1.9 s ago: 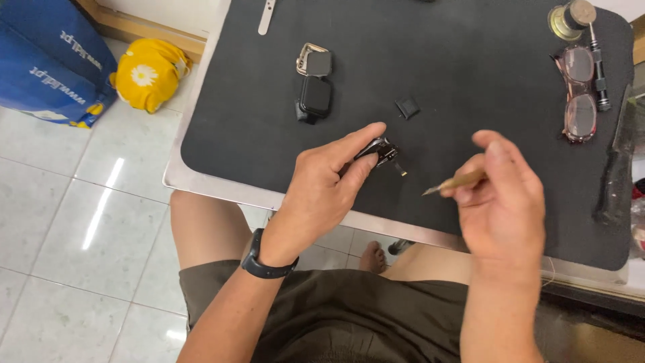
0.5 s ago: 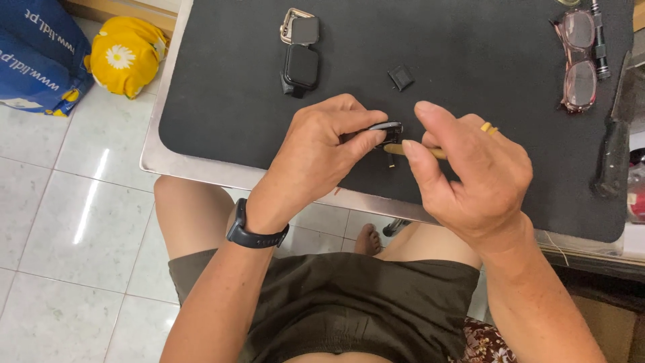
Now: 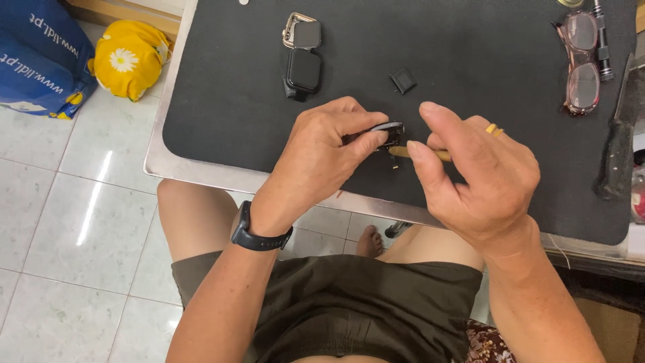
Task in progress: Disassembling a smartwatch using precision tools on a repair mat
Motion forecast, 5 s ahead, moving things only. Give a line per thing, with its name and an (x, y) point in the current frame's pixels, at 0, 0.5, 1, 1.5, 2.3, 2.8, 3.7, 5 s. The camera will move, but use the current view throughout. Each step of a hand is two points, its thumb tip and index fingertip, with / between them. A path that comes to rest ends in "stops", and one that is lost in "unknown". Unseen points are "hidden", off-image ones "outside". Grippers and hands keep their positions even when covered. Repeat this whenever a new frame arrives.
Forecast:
opened black smartwatch body: (387, 134) (386, 133) (387, 133) (387, 134) (380, 129) (380, 127) (379, 145) (380, 143)
left hand: (380, 134)/(390, 121) (380, 134)/(390, 122) (381, 133)/(392, 123) (380, 133)/(390, 122) (380, 130)/(397, 127) (372, 131)/(378, 146) (377, 127)/(387, 146) (389, 125)/(401, 133)
right hand: (422, 134)/(433, 113) (425, 132)/(436, 110) (422, 132)/(431, 112) (423, 133)/(432, 111) (387, 135)/(396, 122) (397, 121)/(379, 121) (400, 127)/(384, 124) (396, 132)/(375, 126)

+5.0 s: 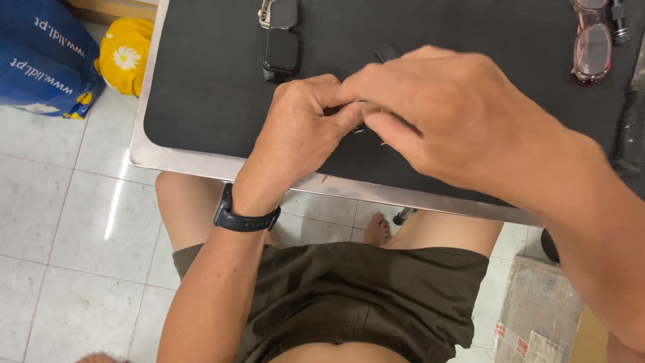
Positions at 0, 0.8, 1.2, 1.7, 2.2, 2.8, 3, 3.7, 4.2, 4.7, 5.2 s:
opened black smartwatch body: (361, 123) (364, 105) (363, 122) (361, 122) (361, 117) (361, 111) (361, 109) (373, 111) stops
gold precision screwdriver: hidden hidden (384, 114) (385, 111) hidden hidden hidden (446, 113) (445, 124) (445, 124) (444, 115)
left hand: (369, 103)/(383, 111) (375, 102)/(383, 97) (374, 102)/(381, 109) (369, 102)/(375, 114) (371, 101)/(383, 107) (365, 102)/(376, 116) (372, 102)/(373, 119) (370, 106)/(378, 111) (372, 114)/(381, 107) (371, 109)/(378, 116) (376, 131)/(382, 107)
right hand: (370, 109)/(347, 102) (374, 99)/(362, 92) (384, 115)/(336, 97) (379, 118)/(339, 87) (368, 107)/(363, 96) (372, 109)/(336, 101) (370, 98)/(365, 93) (422, 100)/(415, 79) (420, 106)/(420, 95) (417, 108)/(424, 95) (417, 98)/(428, 78)

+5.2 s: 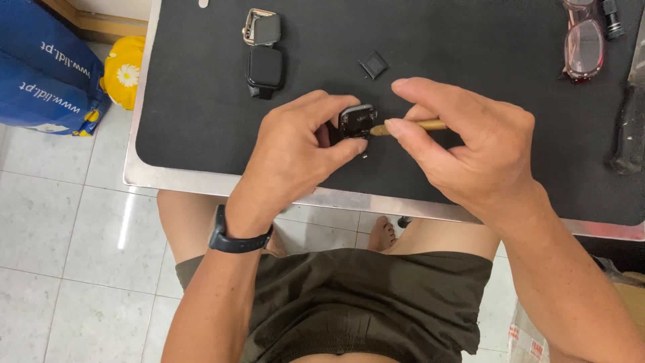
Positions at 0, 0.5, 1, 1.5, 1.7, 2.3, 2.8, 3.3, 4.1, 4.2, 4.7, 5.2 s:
opened black smartwatch body: (358, 121) (358, 123) (352, 122) (351, 120) (350, 120) (351, 118) (352, 117) (349, 124) (348, 119) (348, 133) (345, 118) (344, 126)
gold precision screwdriver: (423, 125) (422, 122) (433, 144) (418, 138) (417, 136) (418, 136) (417, 136) hidden hidden hidden hidden hidden
left hand: (359, 142)/(364, 119) (360, 146)/(367, 98) (355, 129)/(364, 123) (353, 124)/(356, 135) (352, 124)/(351, 137) (350, 126)/(356, 128) (354, 125)/(364, 98) (348, 121)/(356, 130) (344, 123)/(370, 119) (341, 121)/(349, 141) (341, 120)/(369, 120) (343, 116)/(345, 139)
right hand: (397, 109)/(404, 90) (394, 108)/(401, 86) (410, 119)/(416, 106) (394, 117)/(396, 102) (396, 116)/(395, 99) (395, 115)/(395, 100) (394, 114)/(393, 100) (379, 122)/(345, 105) (368, 116)/(355, 107) (374, 129)/(332, 133) (366, 112)/(360, 119) (367, 111)/(351, 119)

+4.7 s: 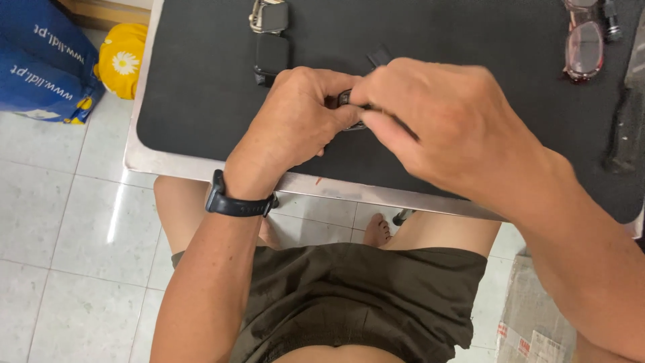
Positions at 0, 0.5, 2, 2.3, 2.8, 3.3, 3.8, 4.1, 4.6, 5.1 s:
gold precision screwdriver: hidden hidden (374, 118) (381, 118) (389, 120) (391, 116) (395, 118) (431, 126) (489, 141) (438, 145)
left hand: (349, 110)/(377, 112) (352, 106)/(353, 129) (352, 107)/(341, 127) (351, 108)/(365, 124) (352, 109)/(370, 119) (354, 110)/(373, 113) (350, 109)/(380, 100) (355, 112)/(378, 107) (362, 115)/(374, 95) (361, 110)/(367, 80)
right hand: (376, 102)/(371, 108) (378, 101)/(362, 107) (375, 113)/(353, 105) (386, 111)/(359, 105) (388, 111)/(364, 102) (379, 99)/(368, 95) (369, 97)/(379, 100) (377, 97)/(366, 92) (481, 120)/(530, 102) (421, 121)/(430, 121)

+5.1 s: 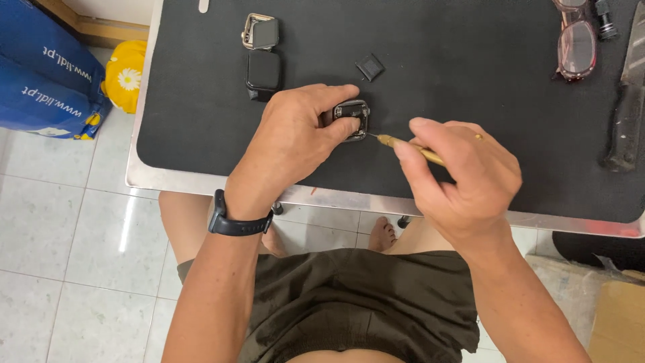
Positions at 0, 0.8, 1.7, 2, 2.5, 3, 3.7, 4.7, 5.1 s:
opened black smartwatch body: (351, 120) (350, 121) (350, 121) (350, 121) (349, 120) (349, 121) (344, 117) (321, 111) (326, 122)
gold precision screwdriver: (425, 153) (417, 159) (417, 157) (418, 157) (415, 157) (416, 156) (445, 147) (470, 145) (472, 143)
left hand: (351, 121)/(357, 90) (350, 120)/(357, 94) (351, 120)/(358, 97) (349, 121)/(357, 97) (350, 120)/(358, 99) (349, 119)/(358, 97) (348, 117)/(356, 117) (326, 108)/(330, 101) (329, 123)/(333, 115)
right hand: (409, 130)/(416, 131) (404, 137)/(410, 136) (400, 134)/(406, 132) (398, 134)/(405, 133) (394, 133)/(404, 134) (398, 133)/(403, 132) (448, 129)/(470, 118) (473, 132)/(503, 110) (471, 130)/(503, 106)

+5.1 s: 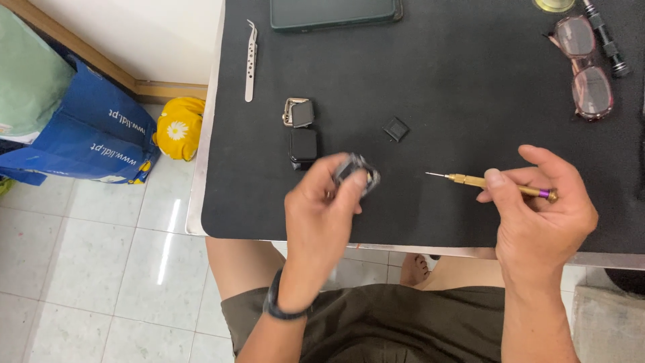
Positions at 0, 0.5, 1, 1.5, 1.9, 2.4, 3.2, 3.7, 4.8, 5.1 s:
opened black smartwatch body: (357, 174) (350, 192) stops
gold precision screwdriver: (494, 185) (487, 191) (425, 213) (424, 207) (416, 206) (404, 184) (367, 182) (379, 166) hidden hidden
left hand: (360, 176)/(362, 167) (350, 191)/(331, 202) (349, 191)/(332, 184) (350, 190)/(332, 187) (350, 191)/(332, 187) (349, 188)/(331, 187) (346, 185)/(332, 175) stops
right hand: (492, 172)/(520, 151) (487, 176)/(519, 159) (424, 191)/(427, 206) (414, 186)/(420, 187) (405, 181)/(409, 184) (390, 168)/(378, 158) (379, 177)/(354, 169) (368, 162)/(359, 155) (371, 173)/(344, 170) (372, 174)/(340, 169)

